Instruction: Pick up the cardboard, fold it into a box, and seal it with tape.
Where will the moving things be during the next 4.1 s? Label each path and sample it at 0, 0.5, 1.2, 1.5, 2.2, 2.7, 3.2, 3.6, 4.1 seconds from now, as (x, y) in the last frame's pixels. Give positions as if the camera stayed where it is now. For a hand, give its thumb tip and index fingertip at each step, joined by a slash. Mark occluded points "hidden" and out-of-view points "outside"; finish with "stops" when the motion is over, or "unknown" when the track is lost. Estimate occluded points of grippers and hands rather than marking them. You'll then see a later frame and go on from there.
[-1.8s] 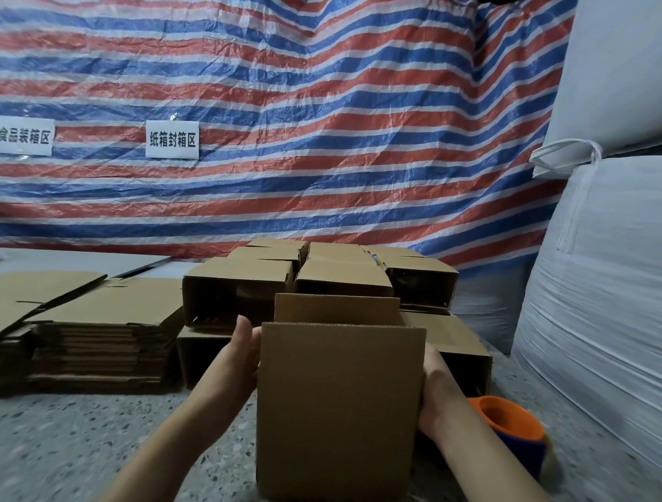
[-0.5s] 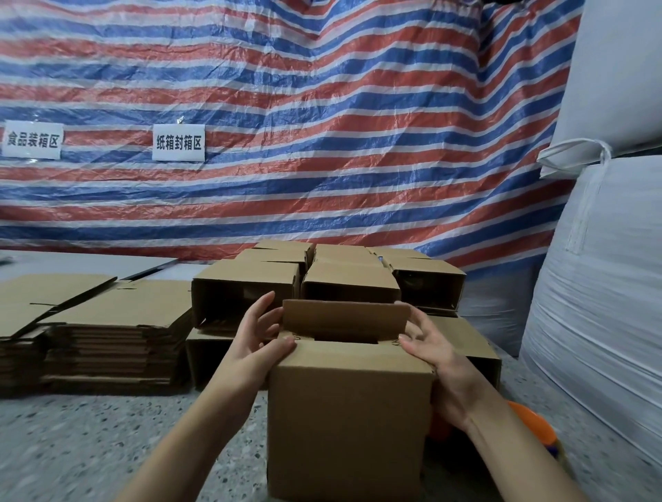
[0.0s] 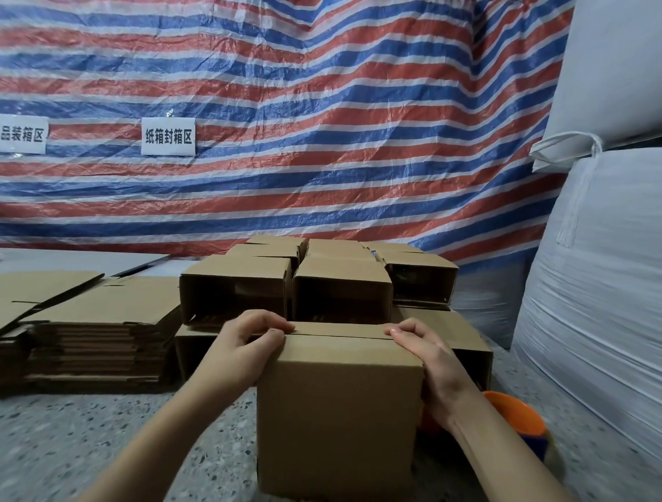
orange and blue tape dispenser: (510, 424) (510, 424) (472, 413) (454, 295) (366, 290) (376, 293) (383, 298) (377, 300) (370, 303)
left hand: (283, 326)/(300, 329) (377, 364)/(371, 320) (354, 332)/(364, 323) (330, 299)/(340, 316) (289, 252)/(310, 287) (302, 283)/(309, 287) (246, 296)/(257, 301) (247, 313)/(258, 335) (250, 332)/(250, 358)
right hand: (390, 329)/(383, 337) (401, 320)/(384, 319) (433, 414)/(470, 416) (448, 252)/(465, 306) (339, 232)/(352, 266) (338, 237)/(359, 265) (331, 250)/(359, 270) (319, 258)/(346, 271) (314, 265)/(341, 281)

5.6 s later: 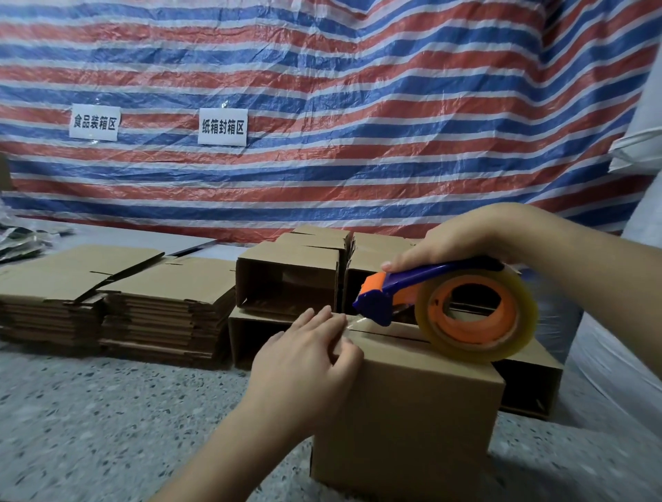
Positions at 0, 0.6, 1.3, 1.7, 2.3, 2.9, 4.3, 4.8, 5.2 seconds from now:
brown cardboard box: (405, 414) (407, 417) (411, 417) (410, 419) (400, 419) (399, 414) (390, 415) (394, 412) (408, 414)
orange and blue tape dispenser: (457, 306) (513, 323) (597, 356) (592, 374) (612, 393) (568, 413) (569, 446) stops
left hand: (350, 329)/(352, 298) (367, 327)/(364, 296) (428, 366)/(409, 311) (525, 403)/(476, 315) (515, 399)/(487, 340) (525, 401)/(488, 344) (524, 399)/(477, 334) (503, 362)/(489, 311) (336, 326)/(319, 293)
right hand: (380, 263)/(418, 285) (423, 292)/(465, 306) (499, 311)/(546, 333) (503, 313)/(541, 345) (508, 347)/(572, 364) (506, 376)/(568, 378) (452, 377)/(451, 390) (470, 339)/(443, 348) (486, 386)/(471, 345)

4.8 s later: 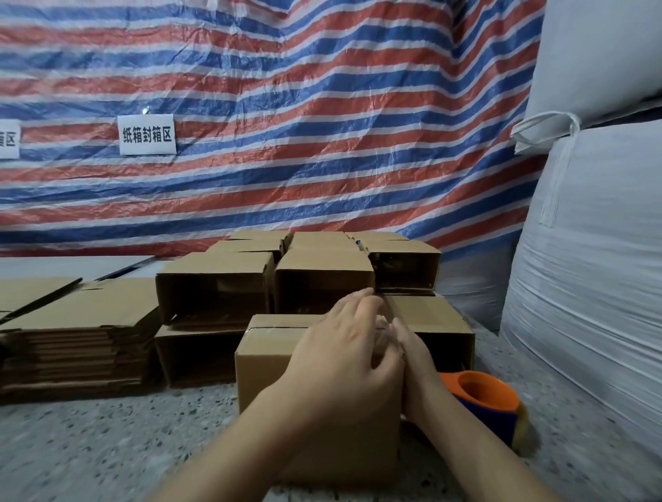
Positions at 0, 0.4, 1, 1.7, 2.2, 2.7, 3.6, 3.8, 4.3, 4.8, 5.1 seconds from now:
brown cardboard box: (319, 402) (321, 401) (309, 416) (328, 386) (448, 247) (425, 283) stops
left hand: (400, 338)/(391, 293) (243, 330)/(231, 300) (257, 346)/(250, 379) (265, 340)/(259, 319) (435, 239)/(409, 210) (416, 269)/(398, 258) (332, 258)/(304, 289) (268, 253)/(240, 303) (142, 278)/(126, 262) (152, 322)/(132, 301) (141, 330)/(129, 323)
right hand: (389, 321)/(367, 333) (387, 362)/(382, 326) (359, 341)/(374, 354) (387, 343)/(378, 339) (491, 219)/(478, 223) (458, 256)/(444, 261) (402, 217)/(393, 250) (339, 261)/(338, 271) (308, 231)/(295, 248) (270, 235)/(266, 244) (255, 243)/(248, 257)

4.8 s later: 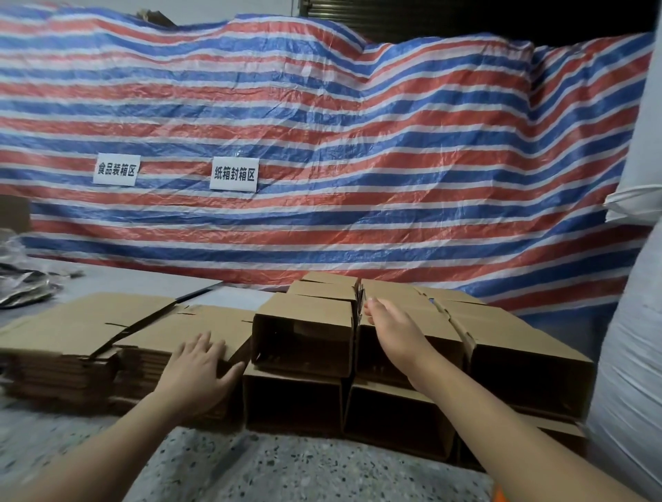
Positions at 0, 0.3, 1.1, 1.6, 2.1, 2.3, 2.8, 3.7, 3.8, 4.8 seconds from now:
brown cardboard box: (186, 329) (188, 334) (282, 209) (406, 238) (402, 344) (402, 387) (391, 453) (408, 444) (403, 446) (406, 461)
left hand: (243, 360)/(225, 334) (233, 365)/(220, 355) (243, 218)/(248, 215) (339, 137)/(353, 155) (362, 247)/(333, 246) (353, 295)/(330, 293) (346, 364)/(327, 360) (357, 341)/(363, 351) (357, 345)/(375, 352) (361, 378)/(382, 404)
right hand: (371, 294)/(360, 300) (355, 300)/(344, 311) (383, 250)/(371, 266) (574, 106)/(524, 145) (534, 243)/(503, 272) (512, 291)/(480, 310) (499, 365)/(461, 395) (500, 353)/(464, 366) (499, 357)/(462, 364) (507, 395)/(464, 413)

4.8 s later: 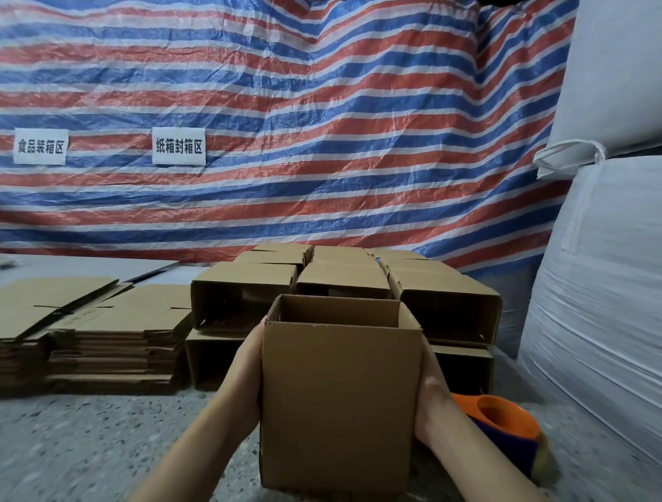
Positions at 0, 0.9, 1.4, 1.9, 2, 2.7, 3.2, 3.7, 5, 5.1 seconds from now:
orange and blue tape dispenser: (499, 430) (499, 430) (499, 430) (499, 430) (499, 430) (499, 430) (499, 430) (499, 430) (421, 286) (402, 288)
brown cardboard box: (340, 395) (339, 397) (340, 397) (338, 405) (339, 405) (340, 404) (340, 411) stops
left hand: (288, 325)/(304, 344) (288, 329)/(299, 333) (258, 317)/(297, 330) (285, 334)/(295, 336) (280, 336)/(295, 336) (294, 343)/(279, 286) (294, 336)/(306, 316) (375, 369)/(364, 325) (355, 331)/(357, 324) (349, 327)/(355, 324)
right hand: (418, 325)/(379, 344) (407, 334)/(384, 360) (407, 333)/(384, 359) (400, 329)/(368, 345) (400, 329)/(367, 344) (388, 347)/(390, 300) (386, 343)/(380, 340) (389, 338)/(378, 340) (416, 227)/(413, 264) (391, 219)/(393, 259)

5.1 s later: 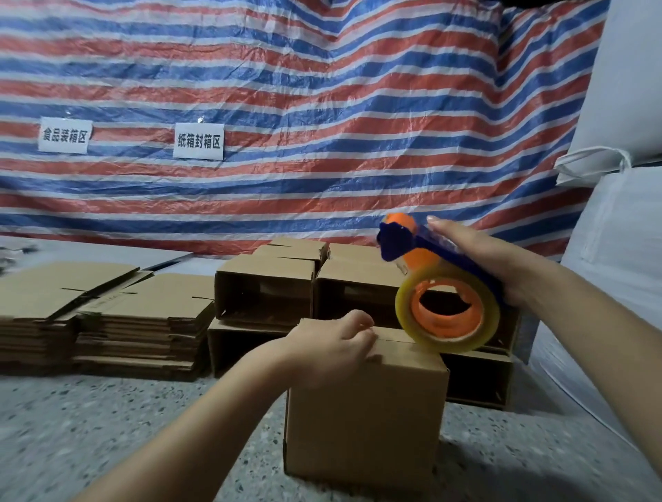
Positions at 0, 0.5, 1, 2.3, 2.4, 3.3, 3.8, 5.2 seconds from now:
orange and blue tape dispenser: (443, 287) (412, 298) (407, 298) (397, 311) (397, 311) (397, 310) (431, 308) (518, 362)
left hand: (377, 324)/(381, 321) (314, 258)/(341, 298) (319, 285)/(338, 290) (294, 336)/(293, 361) (298, 336)/(298, 362) (317, 331)/(315, 302) (314, 331)/(313, 306) (408, 376)/(380, 316)
right hand: (423, 219)/(420, 259) (370, 235)/(388, 269) (362, 242)/(379, 268) (336, 276)/(363, 287) (338, 275)/(360, 284) (331, 269)/(353, 289) (370, 273)/(398, 286) (445, 305)/(472, 329)

